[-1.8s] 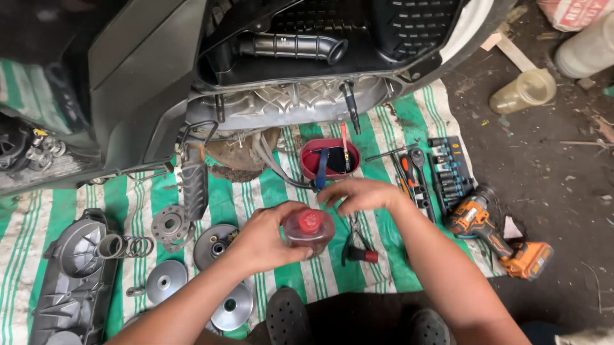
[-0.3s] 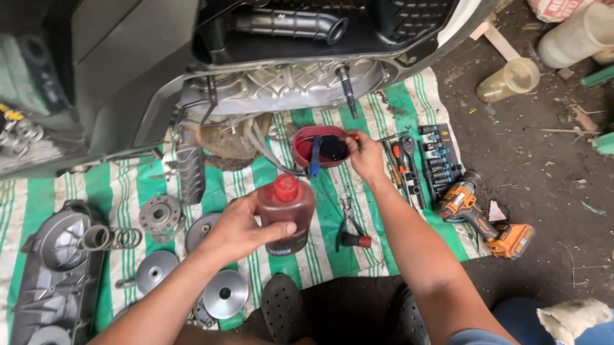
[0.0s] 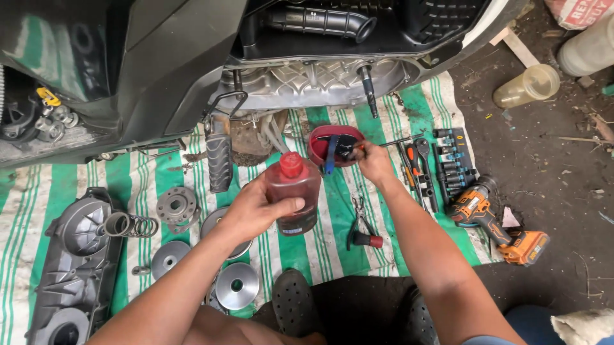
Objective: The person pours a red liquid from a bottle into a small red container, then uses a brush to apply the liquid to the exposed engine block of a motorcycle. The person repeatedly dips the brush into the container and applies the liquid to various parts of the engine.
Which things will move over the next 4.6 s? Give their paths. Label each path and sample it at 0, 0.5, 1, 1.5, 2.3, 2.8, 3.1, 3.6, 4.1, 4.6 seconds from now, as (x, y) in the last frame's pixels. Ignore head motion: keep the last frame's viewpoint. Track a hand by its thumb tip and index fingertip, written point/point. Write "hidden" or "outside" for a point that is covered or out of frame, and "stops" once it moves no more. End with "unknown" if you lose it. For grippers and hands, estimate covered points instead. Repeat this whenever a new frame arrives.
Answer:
red plastic bottle with red cap: (294, 195) (296, 203) (288, 199) (297, 208) (318, 161) (314, 125) (313, 138) (351, 119) (317, 131) (312, 130)
small orange-handled paintbrush: (355, 150) (349, 149) (347, 149) (342, 154) (359, 164) (359, 163) (359, 159) (364, 163) (354, 163) (352, 162)
left hand: (301, 204)/(296, 178) (310, 210)/(299, 177) (297, 192)/(297, 173) (301, 218)/(299, 180) (340, 139)/(326, 133) (332, 96)/(312, 106) (339, 122)/(317, 122) (383, 94)/(359, 99) (339, 118)/(320, 118) (332, 104)/(313, 112)
right hand: (354, 151)/(353, 147) (350, 149)/(348, 144) (349, 147)/(348, 143) (342, 153)/(339, 150) (356, 164)/(353, 159) (353, 160)/(350, 157) (362, 155)/(359, 153) (356, 158)/(352, 157) (363, 157)/(359, 155) (357, 159)/(354, 157)

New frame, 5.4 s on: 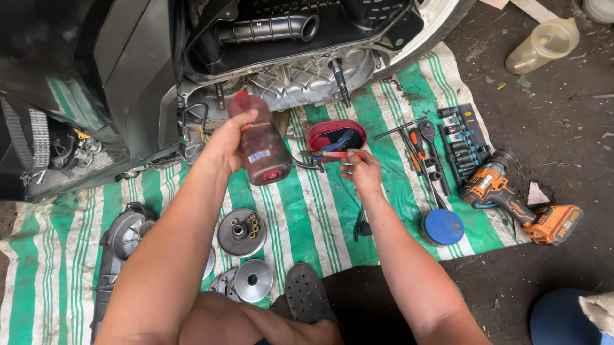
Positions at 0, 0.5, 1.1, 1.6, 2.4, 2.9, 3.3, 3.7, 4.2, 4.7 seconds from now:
red plastic bottle with red cap: (259, 139) (249, 133) (279, 143) (248, 132) (256, 138) (250, 141) (252, 136) (269, 135) (272, 131) (294, 112)
left hand: (259, 112)/(263, 126) (250, 106)/(243, 120) (289, 118)/(278, 128) (246, 103)/(234, 120) (270, 126)/(271, 130) (274, 145)/(264, 123) (261, 131)/(254, 122) (293, 131)/(284, 126) (291, 123)/(279, 118) (320, 112)/(306, 103)

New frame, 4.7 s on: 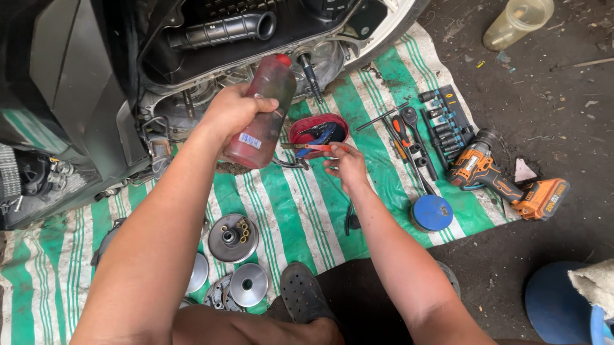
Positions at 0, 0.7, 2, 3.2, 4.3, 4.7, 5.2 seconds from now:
red plastic bottle with red cap: (262, 113) (269, 110) (169, 173) (164, 176) (161, 182) stops
small orange-handled paintbrush: (313, 147) (314, 148) (232, 107) (206, 99) (187, 111) (189, 133) (207, 121)
left hand: (288, 111)/(275, 102) (289, 105)/(274, 96) (184, 185)/(160, 173) (178, 188)/(164, 175) (173, 195)/(153, 177) (174, 194)/(156, 177) (177, 194)/(161, 179)
right hand: (332, 146)/(330, 143) (332, 146)/(328, 145) (241, 122)/(232, 106) (221, 114)/(209, 102) (193, 119)/(185, 107) (204, 147)/(197, 137) (213, 137)/(209, 124)

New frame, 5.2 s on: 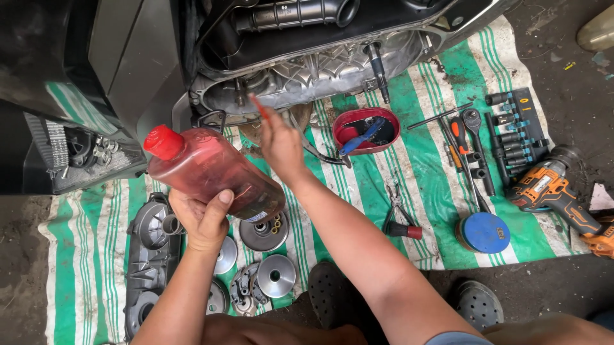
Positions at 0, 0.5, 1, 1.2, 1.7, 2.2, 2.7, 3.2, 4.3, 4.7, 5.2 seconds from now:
red plastic bottle with red cap: (216, 174) (217, 174) (220, 173) (221, 173) (225, 170) (226, 168) (229, 169) (229, 169) (218, 178) (220, 176) (222, 174)
small orange-handled paintbrush: (258, 105) (266, 105) (277, 97) (273, 101) (278, 93) (273, 95) (277, 94) (274, 90) (277, 106) (283, 121) (284, 114)
left hand: (230, 189)/(214, 171) (232, 189)/(214, 172) (233, 189)/(219, 176) (234, 189)/(219, 174) (235, 190)/(217, 173) (237, 186)/(218, 171) (238, 186)/(218, 169) (239, 186)/(220, 170) (236, 196)/(224, 181) stops
right hand: (262, 124)/(259, 109) (269, 121)/(269, 105) (277, 105)/(273, 90) (276, 109)/(271, 94) (279, 102)/(276, 85) (270, 106)/(271, 89) (274, 107)/(273, 92) (273, 109)/(272, 90) (286, 113)/(283, 104) (285, 126)/(280, 119) (286, 124)/(282, 116)

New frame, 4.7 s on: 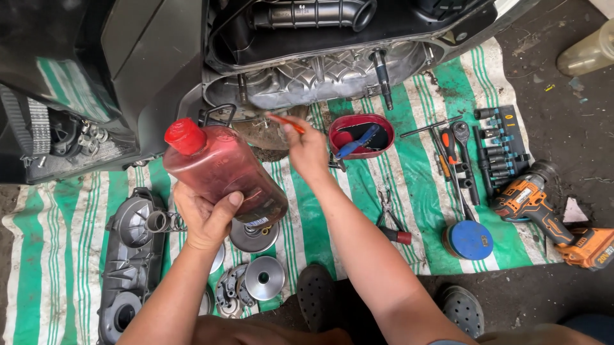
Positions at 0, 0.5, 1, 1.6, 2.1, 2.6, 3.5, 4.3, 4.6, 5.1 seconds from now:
red plastic bottle with red cap: (224, 173) (226, 172) (221, 174) (236, 174) (240, 173) stops
small orange-handled paintbrush: (285, 122) (288, 114) (261, 135) (300, 109) (295, 99) (297, 97) (288, 86) (285, 83) (296, 92) (301, 89)
left hand: (238, 193)/(224, 178) (240, 193)/(227, 176) (235, 194)/(224, 176) (243, 194)/(228, 172) (247, 191)/(230, 169) (250, 190)/(233, 168) stops
right hand: (287, 127)/(283, 120) (289, 125)/(285, 116) (259, 139)/(255, 128) (300, 117)/(299, 106) (295, 110)/(292, 98) (300, 108)/(297, 93) (289, 111)/(289, 90) (288, 109)/(285, 86) (297, 116)/(297, 97) (302, 115)/(303, 95)

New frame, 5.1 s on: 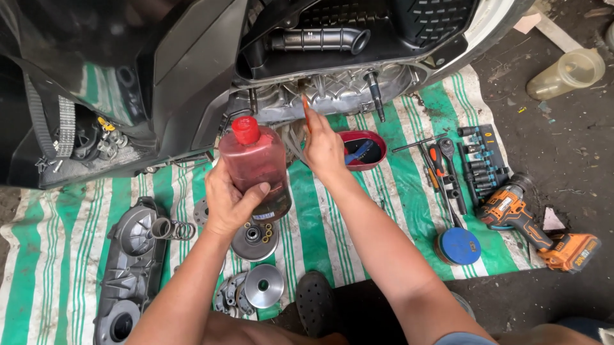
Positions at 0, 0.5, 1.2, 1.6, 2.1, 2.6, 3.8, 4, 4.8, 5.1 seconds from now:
small orange-handled paintbrush: (305, 103) (305, 105) (310, 110) (319, 119) (301, 114) (330, 127) (329, 127) (332, 123) (336, 132) (363, 124)
right hand: (306, 126)/(306, 108) (306, 131)/(307, 114) (311, 132)/(312, 117) (320, 131)/(320, 119) (305, 135)/(302, 118) (330, 140)/(329, 124) (322, 135)/(321, 127) (316, 139)/(320, 129) (327, 140)/(330, 130) (353, 136)/(357, 125)

